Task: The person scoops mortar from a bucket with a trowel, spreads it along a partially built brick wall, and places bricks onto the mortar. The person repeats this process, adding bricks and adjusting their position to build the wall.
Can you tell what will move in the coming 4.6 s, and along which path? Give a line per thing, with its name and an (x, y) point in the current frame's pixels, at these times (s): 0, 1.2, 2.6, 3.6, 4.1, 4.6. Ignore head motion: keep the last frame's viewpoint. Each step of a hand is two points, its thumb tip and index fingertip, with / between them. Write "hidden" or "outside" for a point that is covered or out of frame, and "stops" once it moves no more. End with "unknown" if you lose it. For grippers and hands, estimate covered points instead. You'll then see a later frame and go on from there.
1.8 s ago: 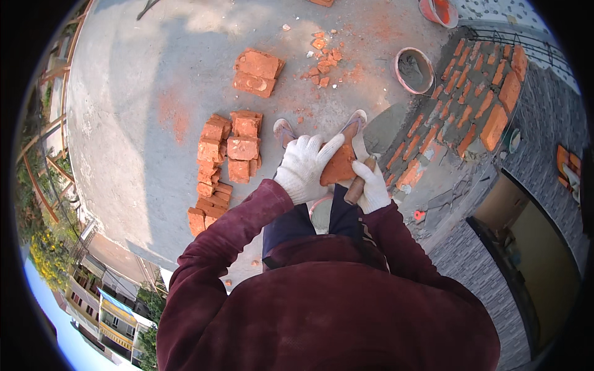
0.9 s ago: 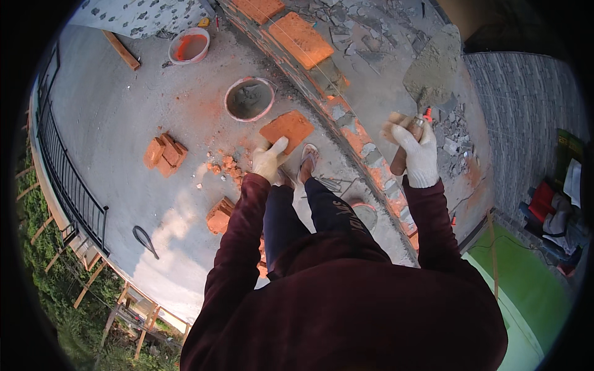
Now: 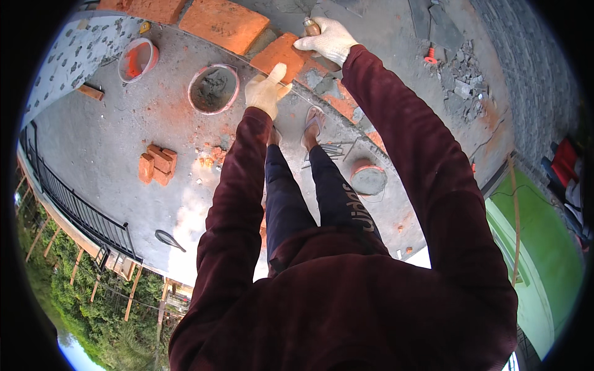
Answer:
trowel with wooden handle: (307, 14) (383, 22) (288, 165) (279, 138) (365, 43) outside
left hand: (281, 65)/(279, 71) (278, 61)/(279, 69) (262, 65)/(264, 79) (245, 104)/(247, 106) (253, 189)/(235, 170) (227, 187)/(217, 173)
right hand: (295, 46)/(305, 36) (311, 34)/(312, 17) (316, 202)/(319, 200) (286, 160)/(275, 169) (385, 39)/(394, 50) (283, 8)/(284, 7)

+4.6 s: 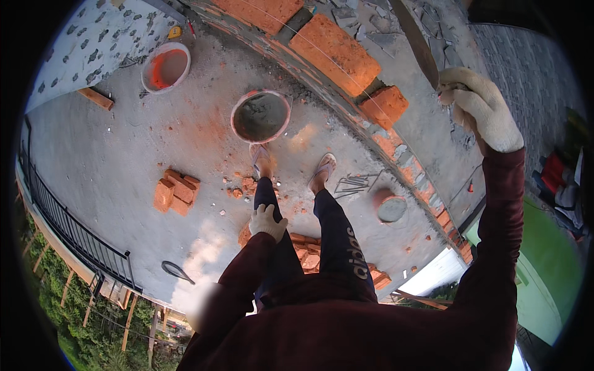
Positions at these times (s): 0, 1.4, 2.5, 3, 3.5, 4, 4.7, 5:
trowel with wooden handle: (420, 51) (282, 97) (274, 160) (284, 239) (333, 229) (405, 128) (411, 119) (406, 117)
orange bucket of mortar: (261, 117) (273, 119) (222, 203) (287, 244) (300, 199) (248, 203) (233, 243) (239, 229)
left hand: (286, 221)/(271, 205) (262, 116)/(259, 117) (185, 193)/(165, 210) (236, 261)/(223, 277) (230, 236)/(229, 245) (208, 230)/(213, 243) (205, 271)/(210, 282) (209, 256)/(212, 267)
right hand: (459, 93)/(441, 81) (300, 113)/(298, 100) (307, 197)/(307, 173) (333, 272)/(329, 254) (376, 264)/(372, 247) (429, 192)/(420, 168) (425, 148)/(422, 145) (422, 143)/(418, 145)

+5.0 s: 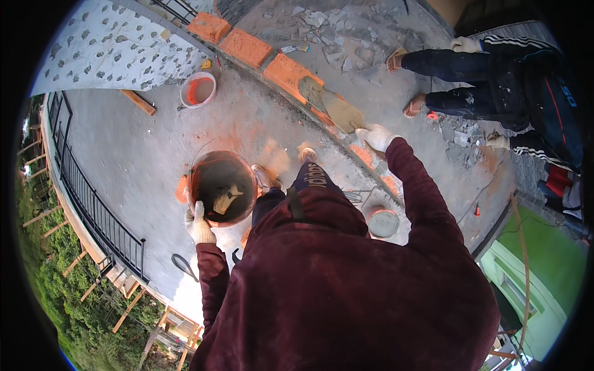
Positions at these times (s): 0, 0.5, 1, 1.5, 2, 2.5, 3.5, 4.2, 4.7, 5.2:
trowel with wooden handle: (343, 114) (350, 122) (362, 122) (356, 62) (258, 138) (261, 143) (313, 120) (321, 85) (323, 93) (332, 125)
orange bucket of mortar: (222, 188) (236, 176) (242, 166) (233, 150) (232, 138) (235, 150) (232, 140) (204, 182) (217, 160) (228, 165)
left hand: (198, 201)/(198, 211) (211, 187)/(208, 194) (214, 175)/(208, 187) (198, 151)/(193, 163) (202, 119)/(189, 130) (216, 129)/(214, 117) (202, 152)/(200, 163) (182, 193)/(181, 200) (193, 171)/(190, 178) (201, 178)/(197, 187)
right hand: (357, 131)/(361, 137) (362, 137)/(364, 139) (376, 140)/(377, 142) (382, 128)/(390, 111) (293, 164)/(291, 150) (290, 171)/(295, 163) (337, 154)/(336, 152) (333, 105)/(336, 111) (340, 109)/(340, 119) (347, 156)/(350, 152)

